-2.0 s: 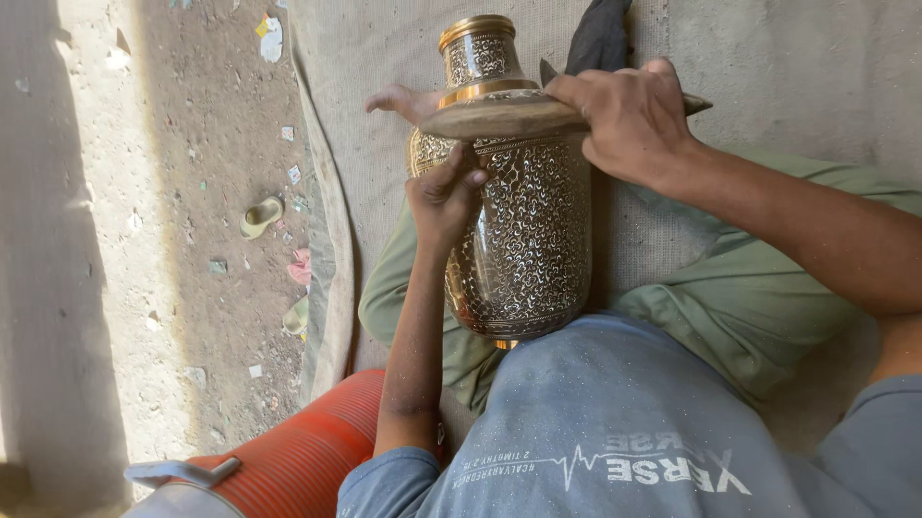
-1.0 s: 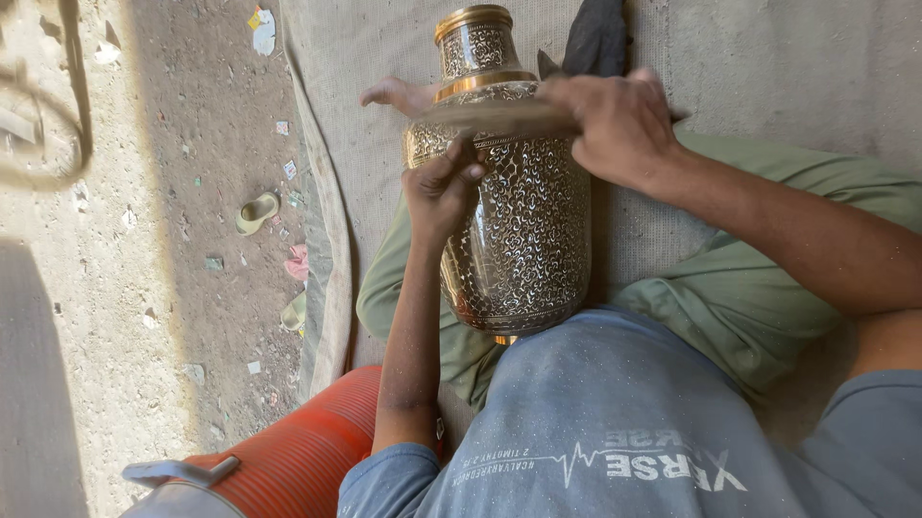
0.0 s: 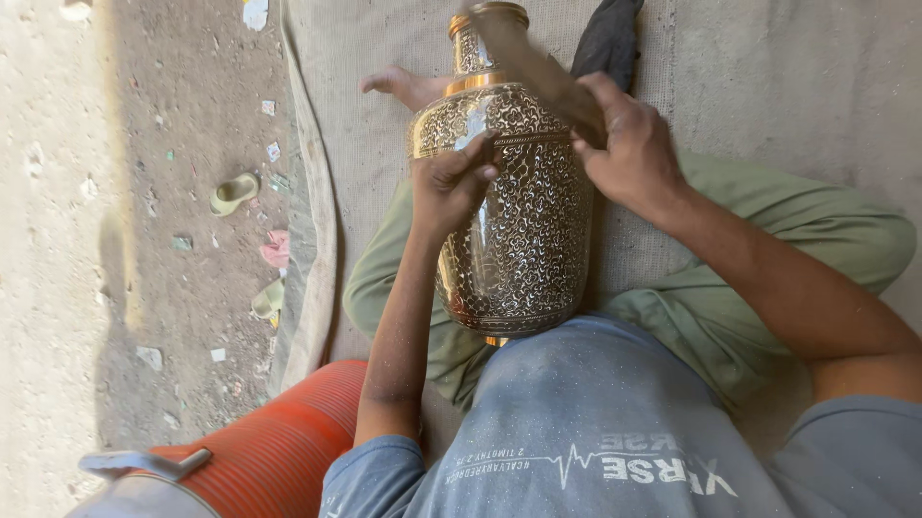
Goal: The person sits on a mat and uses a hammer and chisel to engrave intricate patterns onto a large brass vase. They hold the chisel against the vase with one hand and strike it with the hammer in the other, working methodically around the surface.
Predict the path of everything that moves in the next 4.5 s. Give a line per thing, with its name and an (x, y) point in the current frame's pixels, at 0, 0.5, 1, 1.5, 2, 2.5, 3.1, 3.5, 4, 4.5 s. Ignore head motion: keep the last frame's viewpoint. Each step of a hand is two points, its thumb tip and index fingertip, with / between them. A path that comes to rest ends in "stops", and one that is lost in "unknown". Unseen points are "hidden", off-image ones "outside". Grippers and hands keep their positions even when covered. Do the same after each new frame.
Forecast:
engraved brass vase: (507, 194) (519, 193) (523, 189) (524, 186) (519, 194) (518, 193) (519, 193) (518, 192) (524, 189) (525, 185)
wooden stick hammer: (555, 83) (596, 107) (640, 53) (602, 38) (557, 86) (537, 58) (524, 74) (530, 84) (532, 74) (581, 27)
small metal chisel: (486, 152) (491, 154) (525, 157) (505, 148) (488, 155) (485, 154) (488, 155) (490, 155) (501, 150) (507, 148)
left hand: (499, 168)/(500, 136) (505, 167)/(495, 128) (530, 165)/(534, 129) (516, 157)/(497, 123) (496, 165)/(478, 132) (492, 164)/(477, 134) (495, 165)/(479, 134) (497, 162)/(482, 131) (515, 160)/(498, 130) (519, 155)/(500, 124)
right hand: (576, 132)/(574, 85) (639, 142)/(628, 109) (611, 127)/(625, 77) (602, 94)/(586, 43) (606, 97)/(566, 77) (564, 93)/(552, 55) (574, 105)/(543, 59) (578, 110)/(539, 70) (579, 105)/(547, 50) (559, 78)/(551, 20)

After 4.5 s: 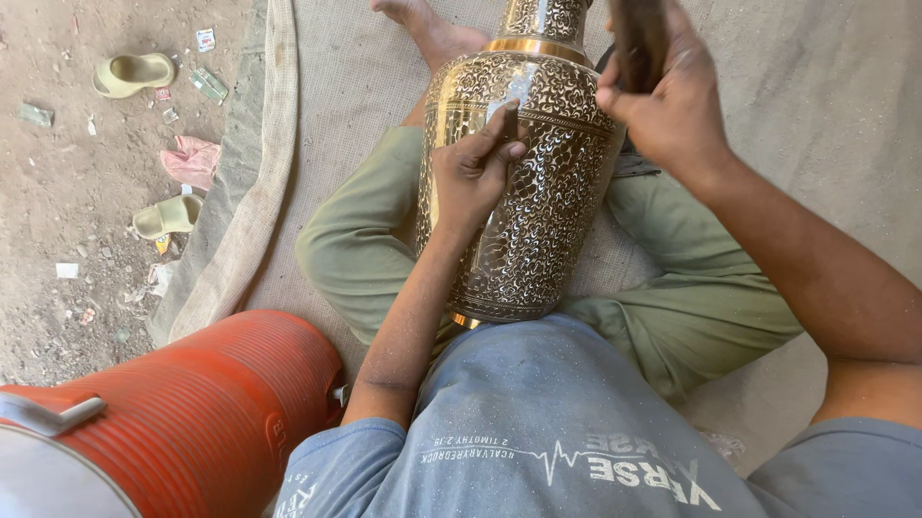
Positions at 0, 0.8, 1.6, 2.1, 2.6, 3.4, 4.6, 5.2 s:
engraved brass vase: (519, 173) (524, 169) (526, 170) (530, 167) (530, 167) (529, 163) (534, 158) (536, 153)
wooden stick hammer: (638, 36) (632, 45) (606, 45) (602, 78) (612, 35) (598, 54) outside (627, 58)
small metal chisel: (511, 129) (517, 133) (523, 129) (524, 130) (527, 128) (535, 124) (545, 135) (547, 127)
left hand: (520, 142)/(514, 103) (523, 149)/(519, 108) (531, 142)/(525, 105) (535, 141)/(529, 108) (535, 139)/(529, 105) (547, 135)/(541, 105) (549, 146)/(551, 125) (547, 137)/(533, 93)
right hand: (599, 78)/(614, 17) (629, 108)/(634, 50) (649, 96)/(628, 46) (653, 87)/(613, 61) (621, 87)/(610, 53) (634, 98)/(612, 42) (643, 64)/outside (684, 32)/(646, 31)

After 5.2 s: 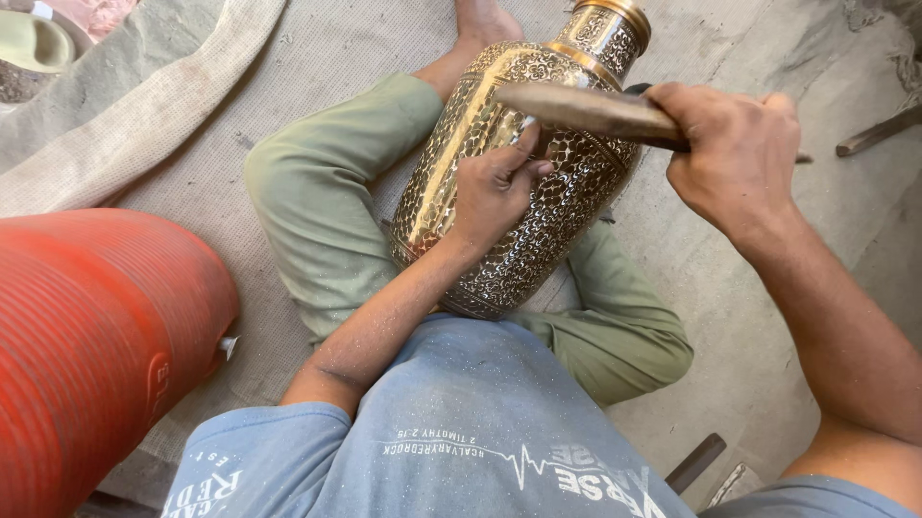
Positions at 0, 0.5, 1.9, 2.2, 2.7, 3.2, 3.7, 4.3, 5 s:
engraved brass vase: (524, 165) (524, 163) (517, 169) (507, 177) (502, 181) (494, 176) (496, 183) (480, 180) (475, 176)
wooden stick hammer: (631, 119) (659, 82) (600, 126) (569, 100) (572, 113) (562, 143) (595, 107) (551, 100) (542, 129)
small metal chisel: (543, 147) (554, 143) (531, 151) (510, 145) (504, 146) (495, 147) (493, 148) (469, 134) (453, 126)
left hand: (537, 155)/(547, 111) (553, 159)/(558, 112) (540, 159)/(547, 121) (516, 162)/(515, 117) (504, 163)/(512, 114) (490, 163)/(509, 125) (488, 159)/(510, 121) (468, 152)/(479, 106) (453, 146)/(456, 99)
right hand: (681, 120)/(656, 105) (666, 123)/(669, 83) (652, 147)/(627, 113) (607, 137)/(593, 96) (604, 166)/(605, 137) (567, 168)/(563, 124) (608, 138)/(617, 105) (570, 147)/(580, 102) (563, 149)/(553, 111)

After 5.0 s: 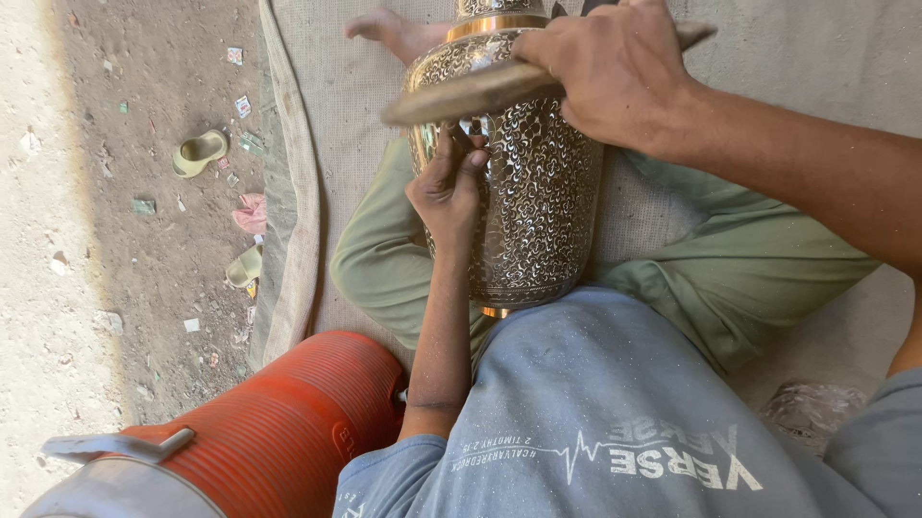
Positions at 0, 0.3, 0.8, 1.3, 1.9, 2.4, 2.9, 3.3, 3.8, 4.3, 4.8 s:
wooden stick hammer: (533, 78) (487, 40) (508, 87) (504, 92) (581, 116) (574, 111) (571, 103) (563, 109) (571, 77) (585, 80) (595, 139)
small metal chisel: (462, 138) (462, 139) (459, 141) (460, 141) (496, 135) (494, 138) (488, 132) (485, 132) (483, 131) (486, 135) (521, 141)
left hand: (476, 152)/(447, 117) (474, 151)/(451, 117) (473, 151)/(449, 118) (475, 151)/(449, 116) (500, 148)/(511, 110) (501, 147)/(510, 117) (497, 139)/(507, 122) (493, 143)/(502, 122) (491, 145)/(496, 117) (494, 149)/(499, 113) (520, 155)/(541, 127)
right hand: (569, 76)/(530, 54) (542, 77)/(517, 27) (561, 98)/(516, 70) (547, 102)/(502, 75) (607, 160)/(612, 126) (627, 150)/(616, 131) (614, 119)/(592, 96) (609, 135)/(586, 105) (579, 122)/(579, 79) (591, 129)/(598, 89) (606, 185)/(621, 138)

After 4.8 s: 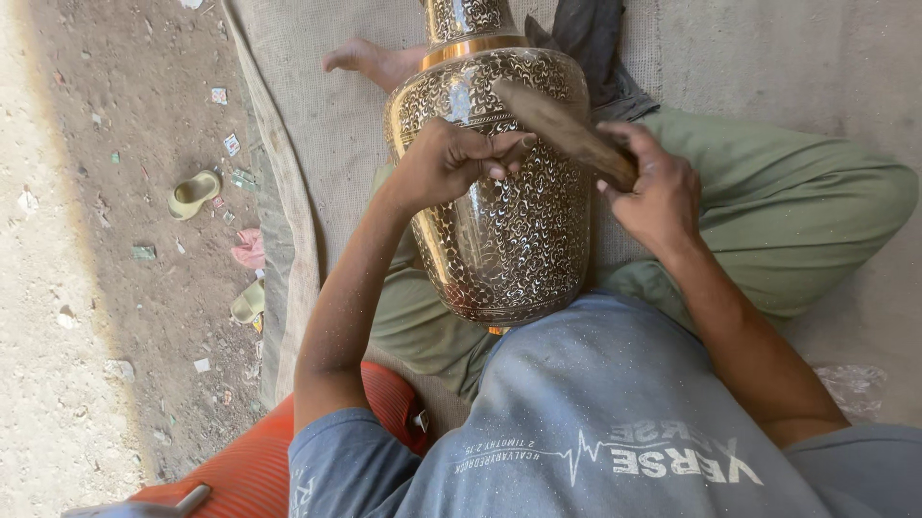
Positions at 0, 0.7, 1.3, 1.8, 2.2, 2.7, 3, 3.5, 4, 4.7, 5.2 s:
wooden stick hammer: (583, 141) (579, 137) (580, 140) (638, 105) (648, 110) (634, 151) (619, 155) (576, 199) (636, 166) (577, 191) (642, 151)
small metal chisel: (510, 152) (507, 147) (503, 147) (506, 147) (507, 147) (509, 168) (504, 171) stops
left hand: (511, 167)/(528, 138) (512, 159)/(518, 149) (504, 153)/(516, 144) (505, 155)/(515, 143) (507, 160)/(517, 149) (506, 185)/(526, 149) (499, 182)/(517, 156) (501, 184)/(510, 174) (493, 186)/(507, 164) (493, 186)/(509, 168) (497, 187)/(516, 159)
right hand: (599, 185)/(609, 138) (612, 172)/(603, 138) (624, 171)/(610, 145) (587, 187)/(602, 135) (601, 182)/(624, 139) (598, 204)/(619, 175) (598, 216)/(616, 179) (600, 223)/(601, 187) (598, 219)/(620, 185) (597, 223)/(603, 182) (597, 201)/(623, 167)

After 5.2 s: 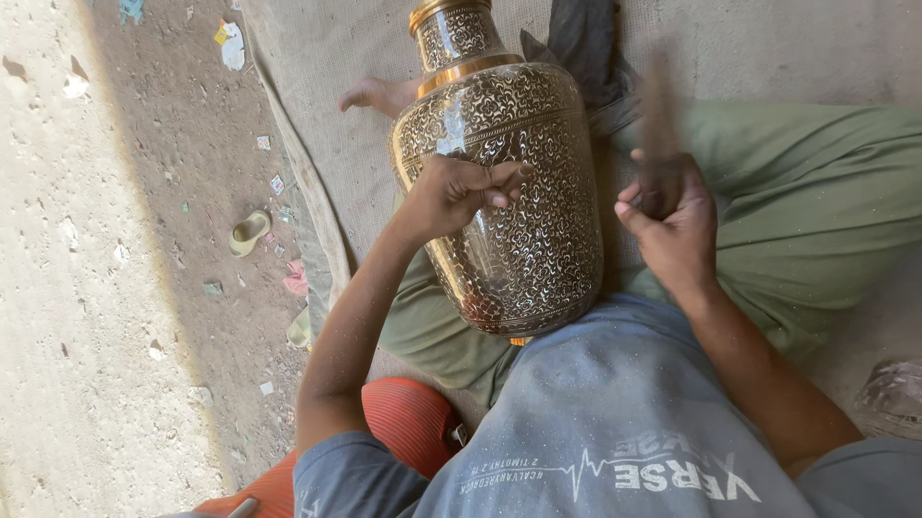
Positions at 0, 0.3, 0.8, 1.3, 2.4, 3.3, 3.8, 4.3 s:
wooden stick hammer: (660, 144) (668, 167) (666, 165) (658, 131) (594, 182) (600, 168) (827, 130) outside
small metal chisel: (509, 183) (517, 196) (521, 187) (517, 179) (512, 180) (511, 180) (479, 159) (410, 140)
left hand: (510, 198)/(526, 169) (513, 202)/(530, 192) (514, 200)/(527, 188) (518, 190)/(532, 160) (518, 187)/(532, 168) (508, 192)/(521, 168) (487, 168)/(470, 135) (433, 144)/(403, 114)
right hand: (618, 201)/(640, 163) (622, 201)/(644, 174) (612, 204)/(632, 181) (619, 198)/(637, 159) (624, 206)/(618, 172) (604, 208)/(623, 166) (770, 149)/(792, 123) (907, 193)/outside

